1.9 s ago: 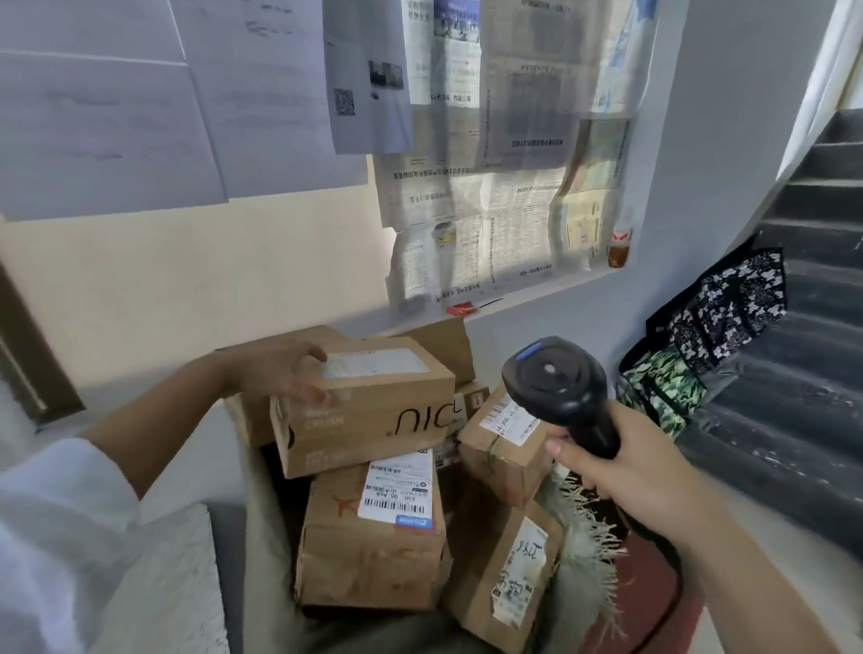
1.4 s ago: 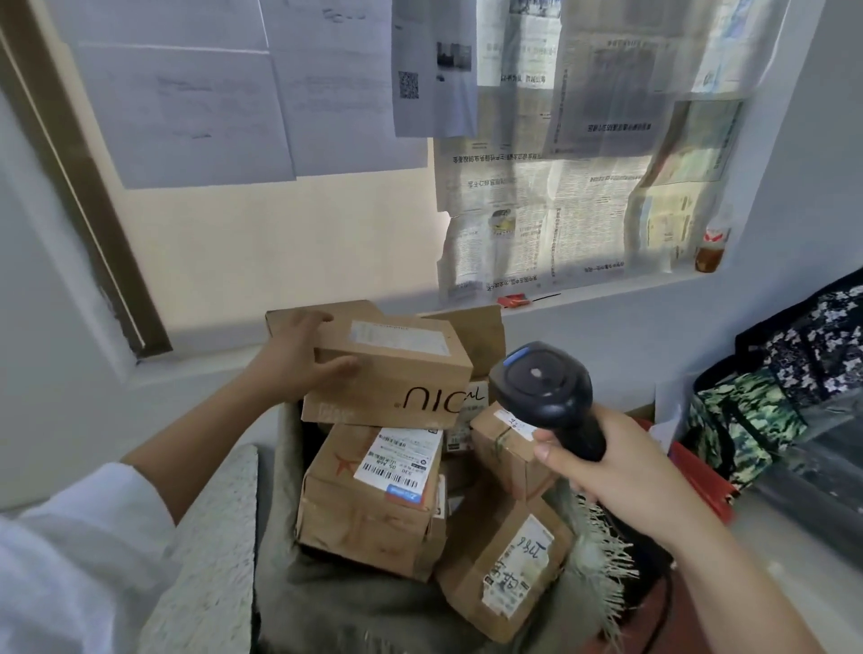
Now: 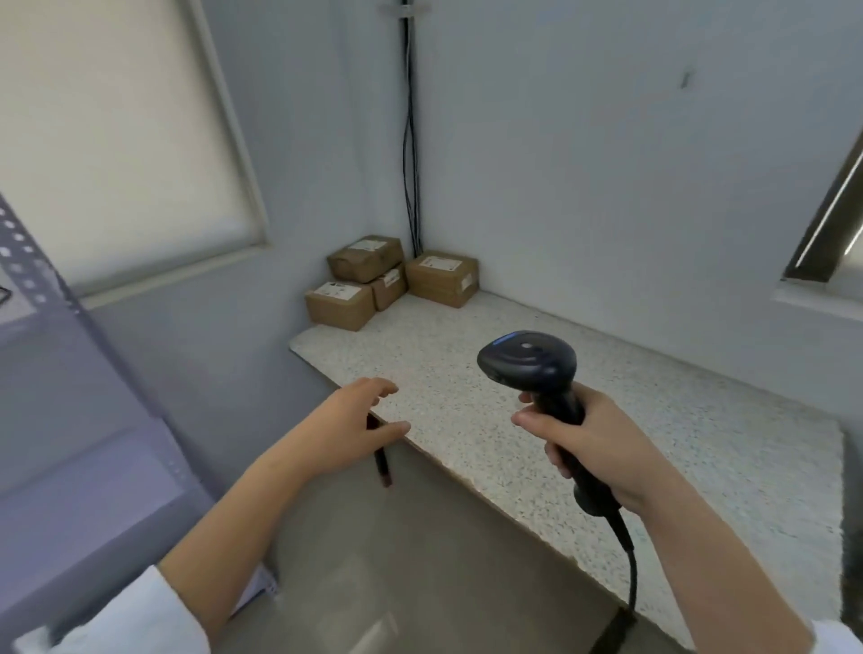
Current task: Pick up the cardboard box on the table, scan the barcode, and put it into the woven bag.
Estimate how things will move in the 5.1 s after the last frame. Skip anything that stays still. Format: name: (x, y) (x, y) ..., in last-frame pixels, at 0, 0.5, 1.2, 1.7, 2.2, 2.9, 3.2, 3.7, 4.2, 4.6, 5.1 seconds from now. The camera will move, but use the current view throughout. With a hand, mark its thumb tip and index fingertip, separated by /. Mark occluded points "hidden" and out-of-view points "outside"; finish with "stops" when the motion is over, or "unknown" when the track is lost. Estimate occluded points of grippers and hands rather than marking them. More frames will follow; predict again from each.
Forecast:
black barcode scanner: (550, 394) (412, 268) (358, 229) (357, 231) (358, 237) (370, 237) (378, 238) (387, 244) (403, 266) (415, 295) (432, 302)
flat taped cardboard box with green print: (365, 258) (365, 258) (365, 258) (364, 255) (369, 259) (369, 258) (374, 261) (388, 283) (421, 336) (429, 339) (433, 350)
left hand: (412, 419)/(401, 378) (343, 294)/(338, 276) (325, 250)/(324, 247) (346, 252)/(344, 252) (355, 262)/(346, 251) (368, 264)/(352, 245) (364, 258)/(353, 253) (363, 276)/(374, 259) (382, 338)/(403, 321) (398, 354)/(411, 336) (407, 342)/(425, 318)
right hand: (514, 416)/(517, 405) (388, 280)/(394, 277) (340, 234)/(348, 236) (344, 235)/(349, 237) (345, 242)/(349, 245) (357, 241)/(363, 244) (364, 242)/(371, 244) (373, 246)/(380, 250) (389, 266)/(397, 272) (399, 298)/(406, 303) (416, 307)/(422, 309)

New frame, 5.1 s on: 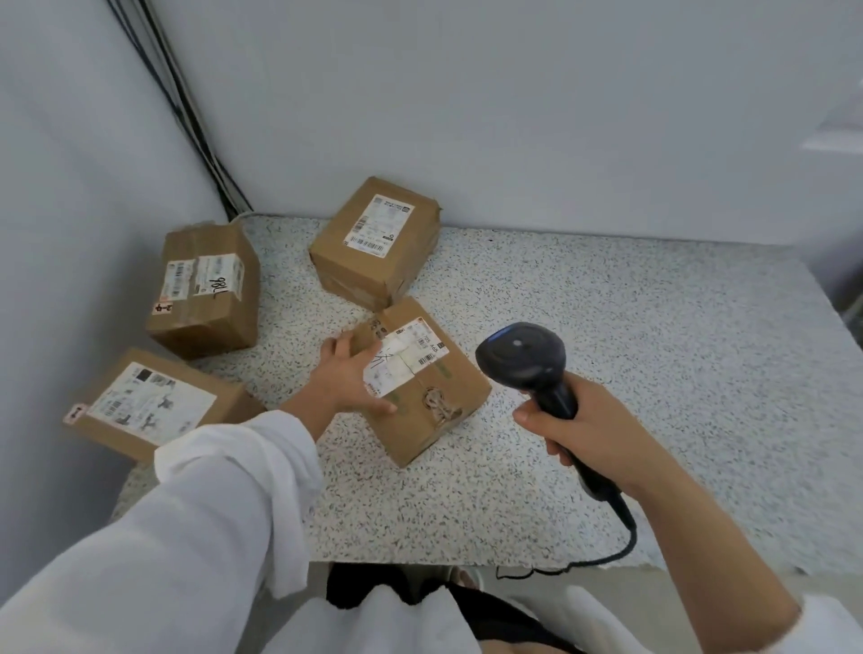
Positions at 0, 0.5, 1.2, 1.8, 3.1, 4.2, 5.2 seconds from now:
black barcode scanner: (545, 387) (597, 410) (599, 444) (608, 448) (534, 459) outside hidden
flat taped cardboard box with green print: (415, 379) (480, 397) (505, 399) (524, 400) (496, 399) outside outside
left hand: (394, 407)/(377, 337) (467, 452)/(434, 398) (502, 492)/(466, 432) (512, 453)/(445, 368) (460, 401)/(434, 399) outside outside
right hand: (508, 411)/(523, 406) (561, 430)/(572, 426) (569, 473)/(584, 473) (576, 477)/(598, 478) (501, 464)/(515, 459) outside outside

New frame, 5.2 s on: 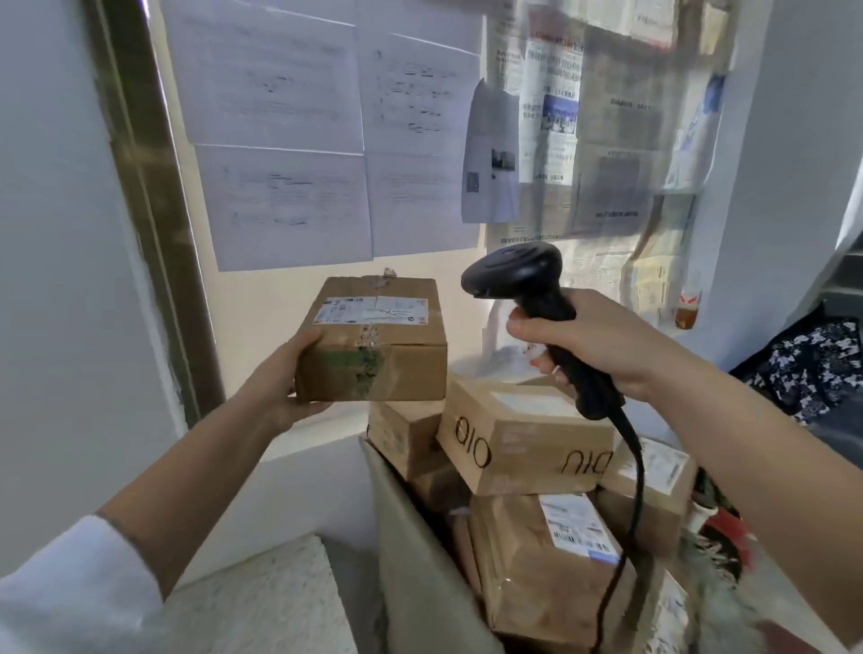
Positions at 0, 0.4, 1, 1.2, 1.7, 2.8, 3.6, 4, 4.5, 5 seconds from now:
black barcode scanner: (542, 310) (535, 300) (521, 314) (523, 323) (537, 329) (487, 429) hidden hidden hidden hidden
flat taped cardboard box with green print: (375, 337) (426, 344) (429, 360) (426, 365) (446, 362) (463, 383) hidden hidden hidden hidden
left hand: (325, 330)/(323, 341) (363, 330)/(353, 346) (369, 350)/(359, 366) (359, 355)/(344, 372) (376, 347)/(352, 359) (324, 606)/(300, 597) unknown
right hand: (502, 317)/(510, 321) (508, 313)/(513, 319) (496, 325)/(499, 329) (498, 333)/(501, 339) (511, 342)/(515, 345) (456, 456)/(445, 444) unknown

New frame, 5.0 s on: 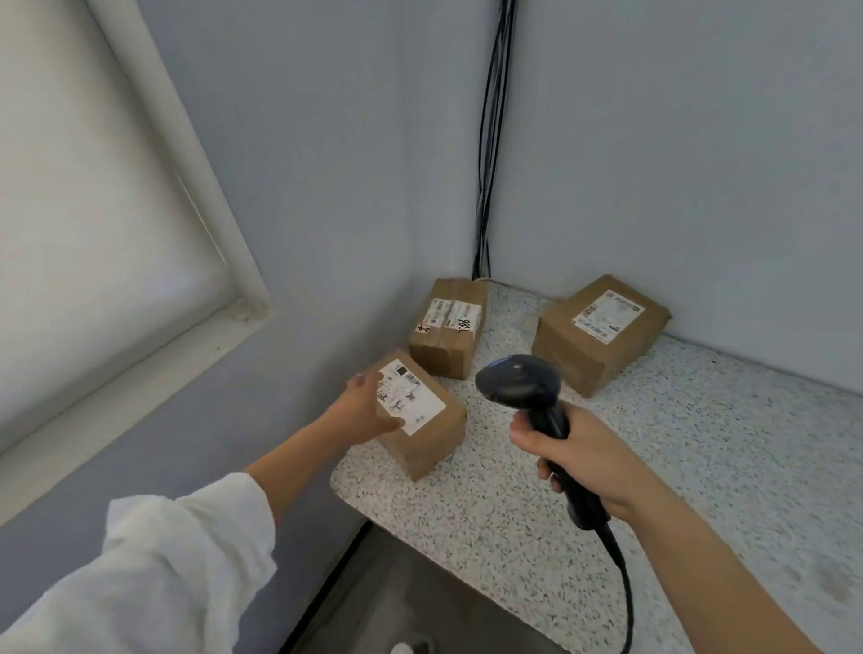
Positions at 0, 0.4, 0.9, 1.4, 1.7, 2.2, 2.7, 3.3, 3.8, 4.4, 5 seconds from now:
black barcode scanner: (542, 414) (513, 408) (548, 425) (639, 482) (625, 509) (646, 539) (643, 547) (664, 555) (695, 581) outside hidden
cardboard box with white label and small red sticker: (413, 411) (410, 410) (452, 433) (533, 477) (557, 495) (573, 490) (574, 490) (580, 490) (618, 497) (667, 505) outside
left hand: (401, 423)/(379, 372) (402, 426)/(387, 370) (420, 441)/(425, 382) (509, 479)/(502, 411) (559, 514)/(531, 500) (564, 510)/(535, 410) (560, 511)/(540, 417) (567, 511)/(543, 422) (587, 549)/(590, 443) (621, 556)/(621, 445) outside
right hand: (502, 429)/(515, 431) (475, 422)/(484, 417) (511, 439)/(516, 431) (596, 487)/(603, 480) (584, 514)/(593, 509) (599, 540)/(615, 539) (594, 551)/(620, 555) (611, 554)/(635, 553) (639, 568)/(653, 568) (703, 637)/(736, 651) unknown

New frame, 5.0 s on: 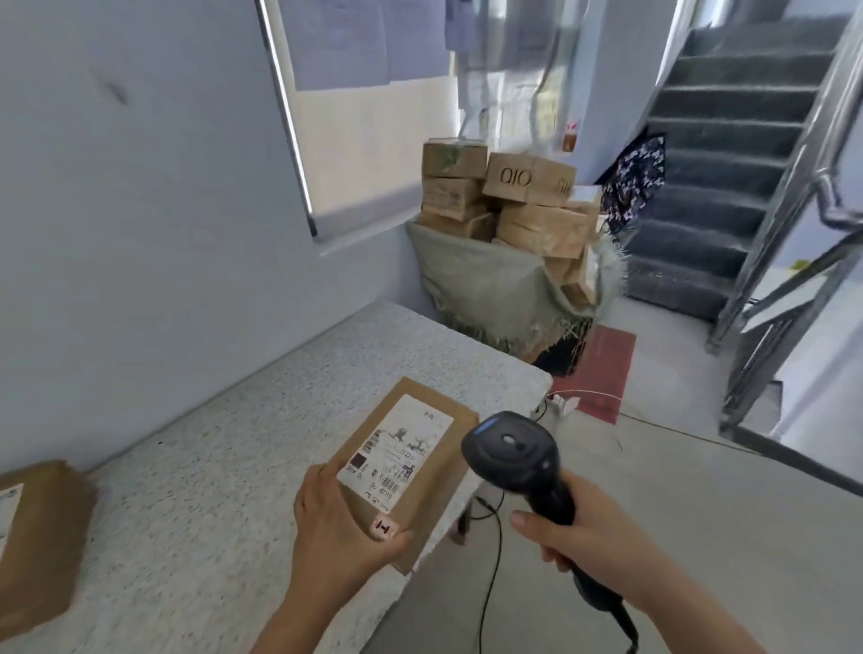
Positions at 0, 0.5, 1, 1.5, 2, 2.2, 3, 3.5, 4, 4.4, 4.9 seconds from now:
black barcode scanner: (538, 488) (723, 321) (716, 226) (709, 169) (687, 153) (675, 158) (676, 171) (658, 187) (616, 264) (548, 325) (329, 380)
cardboard box with white label and small red sticker: (402, 467) (509, 352) (557, 277) (544, 208) (509, 226) (506, 227) (512, 216) (510, 206) (510, 206) hidden hidden
left hand: (415, 530)/(344, 452) (576, 363)/(510, 310) (611, 256)/(570, 217) (622, 173)/(581, 152) (584, 169)/(551, 165) (576, 177)/(545, 163) (582, 177)/(565, 164) (591, 224)/(565, 207) (580, 354)/(529, 339) (590, 482)/(476, 520) (338, 566)/(223, 617)
right hand: (505, 514)/(519, 501) (690, 342)/(704, 329) (689, 243)/(703, 235) (696, 179)/(689, 180) (690, 151)/(660, 168) (670, 163)/(653, 171) (671, 179)/(655, 181) (654, 197)/(642, 196) (619, 283)/(604, 283) (558, 354)/(544, 356) (333, 413)/(320, 415)

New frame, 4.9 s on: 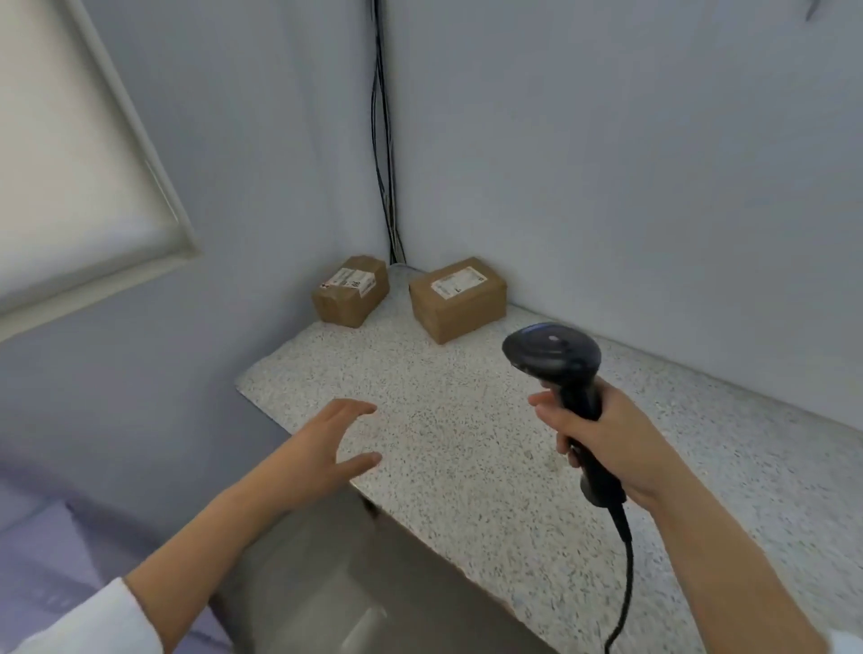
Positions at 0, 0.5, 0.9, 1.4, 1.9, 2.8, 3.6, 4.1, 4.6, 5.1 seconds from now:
black barcode scanner: (573, 390) (490, 308) (475, 304) (473, 303) (474, 318) (453, 357) (450, 355) (446, 357) (445, 357) (462, 351)
plain cardboard box with white label: (458, 298) (458, 298) (456, 294) (460, 303) (486, 371) (488, 387) (488, 386) (487, 386) (487, 384) (473, 409)
left hand: (384, 457)/(382, 403) (403, 319)/(392, 284) (434, 300)/(423, 269) (444, 311)/(434, 277) (433, 362)/(474, 321) (428, 379)/(468, 334) (428, 379)/(466, 334) (428, 380)/(465, 334) (430, 385)/(464, 332) (409, 385)/(473, 343)
right hand: (533, 408)/(534, 400) (464, 317)/(471, 311) (451, 310)/(461, 305) (446, 309)/(459, 305) (448, 323)/(457, 323) (426, 357)/(435, 361) (424, 353)/(431, 359) (421, 355)/(428, 361) (418, 358)/(430, 360) (444, 372)/(449, 359)

